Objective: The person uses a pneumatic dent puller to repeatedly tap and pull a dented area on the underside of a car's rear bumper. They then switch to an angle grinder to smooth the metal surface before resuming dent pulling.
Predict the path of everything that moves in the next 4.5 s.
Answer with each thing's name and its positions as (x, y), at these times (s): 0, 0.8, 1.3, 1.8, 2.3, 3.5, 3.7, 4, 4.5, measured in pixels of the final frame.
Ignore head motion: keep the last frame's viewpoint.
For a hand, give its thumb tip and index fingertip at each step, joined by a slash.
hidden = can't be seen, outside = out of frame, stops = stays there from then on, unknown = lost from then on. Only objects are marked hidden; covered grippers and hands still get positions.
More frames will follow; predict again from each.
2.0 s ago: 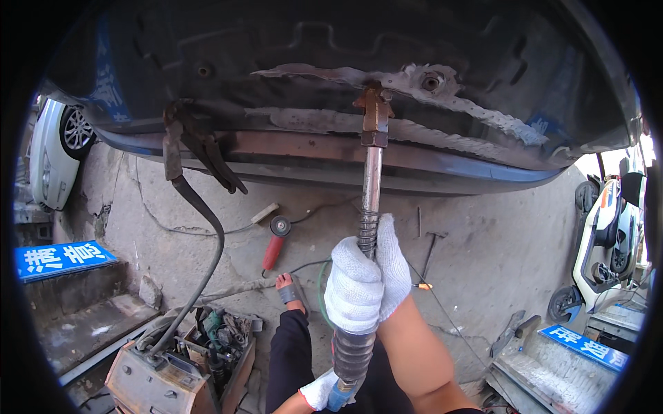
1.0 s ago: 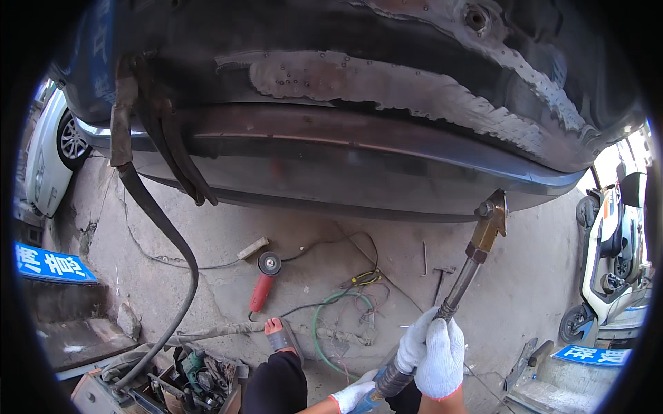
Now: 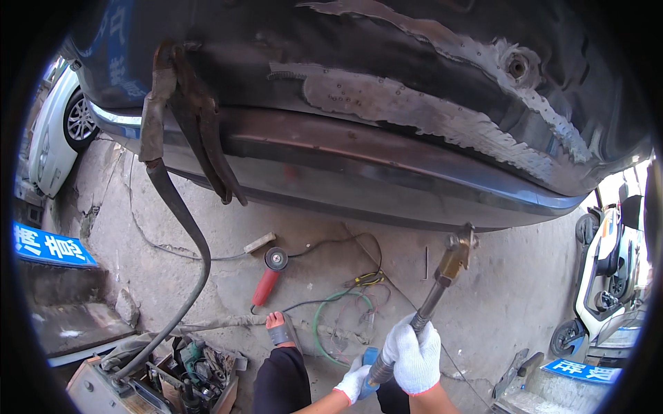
slide-hammer dent puller with blue pistol grip: (414, 329) (425, 322) (457, 291) stops
red angle grinder: (268, 278) (268, 278) (279, 275) (335, 290) (476, 411) (402, 230) (408, 229) (408, 231) (430, 230)
left hand: (379, 363)/(378, 358) (348, 348)/(339, 352) (272, 291)/(261, 282) (322, 320)/(314, 305) outside/(413, 405) (364, 348)/(329, 304) (375, 352)/(339, 311) (375, 354)/(332, 312) (381, 351)/(339, 308)
right hand: (410, 328)/(409, 332) (399, 300)/(400, 304) (400, 311)/(403, 310) (375, 346)/(376, 337) outside/(463, 368) (364, 255)/(370, 217) (367, 264)/(373, 215) (366, 258)/(370, 216) (389, 245)/(385, 207)

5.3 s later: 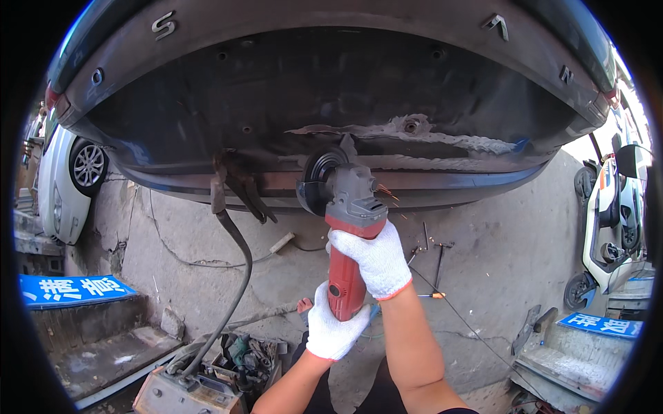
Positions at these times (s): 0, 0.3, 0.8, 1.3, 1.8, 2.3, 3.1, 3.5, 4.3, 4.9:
red angle grinder: (350, 230) (361, 231) (361, 223) (350, 226) (420, 293) (429, 315) (417, 309) (345, 258) (335, 234) (347, 229)
left hand: (370, 302)/(340, 282) (376, 306)/(349, 286) (377, 304)/(349, 283) (372, 307)/(343, 287) (397, 343)/(384, 312) (410, 355)/(408, 326) (402, 347)/(396, 320) (360, 302)/(340, 284) (349, 288)/(316, 265) (346, 285)/(315, 264)
right hand: (336, 235)/(339, 219) (346, 235)/(351, 219) (345, 230)/(351, 215) (333, 236)/(340, 220) (411, 304)/(419, 275) (433, 309)/(438, 301) (415, 305)/(424, 294) (313, 273)/(343, 246) (302, 247)/(331, 222) (320, 239)/(337, 220)

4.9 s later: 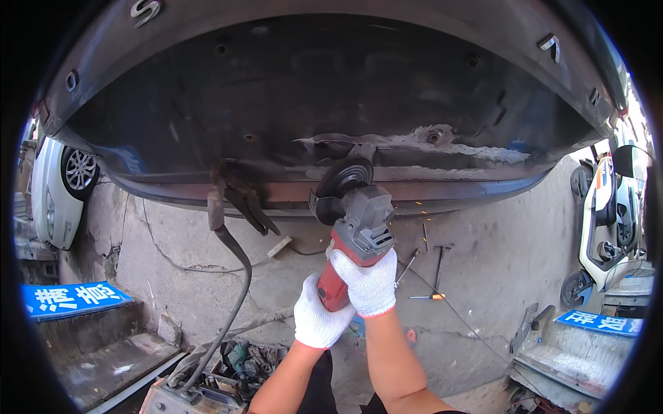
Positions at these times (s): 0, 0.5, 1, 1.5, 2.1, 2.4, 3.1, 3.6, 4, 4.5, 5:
red angle grinder: (354, 243) (358, 245) (432, 310) (411, 314) (391, 307) (396, 309) (426, 348) (429, 353) (431, 359) (423, 361) (405, 329)
left hand: (352, 300)/(320, 278) (360, 300)/(325, 281) (424, 353)/(404, 330) (412, 349)/(396, 328) (397, 342)/(381, 321) (401, 345)/(386, 326) (377, 178)/(307, 149) (366, 182)/(309, 144) (361, 194)/(321, 151) (356, 216)/(335, 166) (393, 383)/(380, 350)
right hand: (328, 258)/(344, 235) (342, 256)/(347, 238) (419, 315)/(433, 298) (400, 320)/(412, 309) (374, 313)/(397, 301) (380, 316)/(403, 304) (422, 347)/(436, 330) (430, 351)/(440, 335) (434, 354)/(443, 338) (421, 358)/(432, 340) (399, 336)/(409, 315)

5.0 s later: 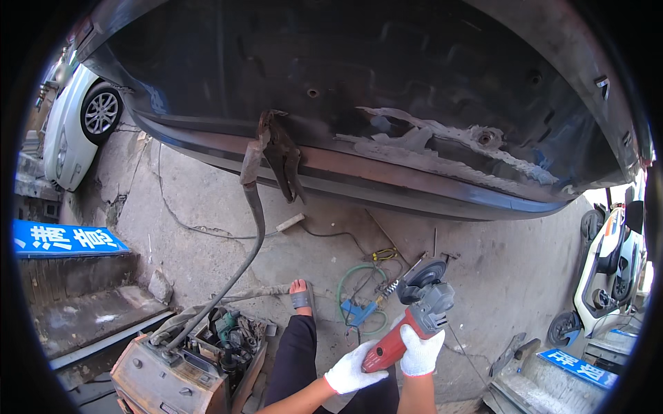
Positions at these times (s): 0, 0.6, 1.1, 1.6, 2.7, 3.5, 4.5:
slide-hammer dent puller with blue pistol grip: (390, 290) (390, 290) (390, 290) (390, 290) (390, 290) (403, 315) (406, 302)
red angle grinder: (411, 324) (451, 369) (453, 372) (442, 369) (300, 246) (310, 259) (310, 259)
left hand: (386, 377)/(378, 342) (400, 409)/(418, 376) (403, 406)/(414, 382) (392, 403)/(404, 379) (296, 264)/(288, 253) (366, 323)/(352, 331) (369, 370)/(374, 378)
right hand: (405, 330)/(418, 310) (477, 361)/(461, 346) (479, 365)/(465, 352) (467, 360)/(452, 350) (404, 296)/(403, 299) (409, 304)/(413, 303) (432, 285)/(410, 294)

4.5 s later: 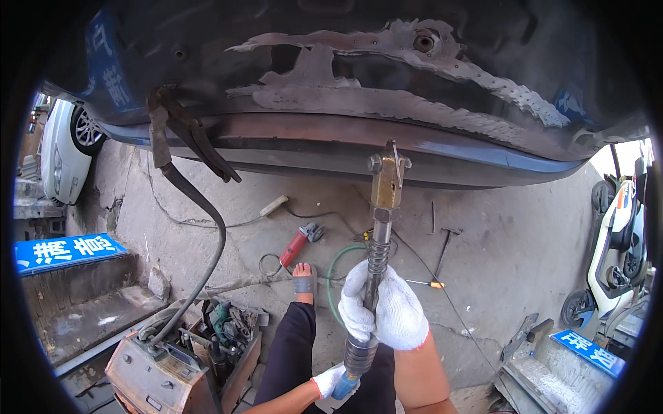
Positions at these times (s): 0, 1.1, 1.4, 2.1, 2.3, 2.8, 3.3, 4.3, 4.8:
slide-hammer dent puller with blue pistol grip: (370, 295) (349, 268) (353, 261) (349, 278) (342, 258) (340, 258) (340, 258) (341, 255) (329, 269)
left hand: (353, 365)/(358, 375) (343, 378)/(351, 386) (341, 372)/(350, 378) (333, 369)/(342, 373) (331, 372)/(340, 379) (330, 370)/(337, 379) (323, 365)/(336, 372) (321, 361)/(334, 364) (320, 361)/(334, 372)
right hand: (385, 277)/(353, 289) (332, 218)/(313, 248) (344, 187)/(324, 248) (292, 319)/(297, 318) (280, 269)/(298, 269) (348, 202)/(319, 269) (341, 214)/(330, 275) (299, 218)/(295, 264) (254, 304)/(271, 308)

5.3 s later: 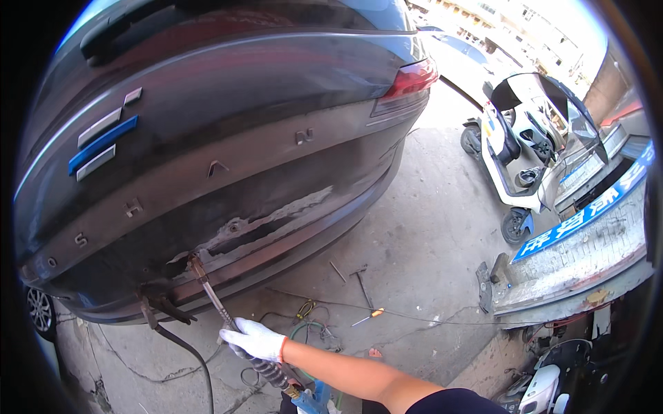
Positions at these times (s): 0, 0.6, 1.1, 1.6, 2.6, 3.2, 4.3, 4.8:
slide-hammer dent puller with blue pistol grip: (249, 350) (240, 335) (276, 338) (472, 373) (510, 381) (482, 377) (299, 340) (275, 335)
left hand: (334, 403)/(322, 385) (322, 350)/(311, 346) (337, 350)/(328, 352) (383, 388)/(346, 389) outside (393, 388)/(343, 388) (338, 401)/(347, 402) (331, 406)/(338, 408)
right hand: (222, 333)/(232, 340) (214, 305)/(220, 320) (267, 335)/(269, 336) (523, 333)/(522, 354) (552, 333)/(548, 355) (539, 339)/(534, 357) (266, 322)/(270, 347) (236, 325)/(239, 342)

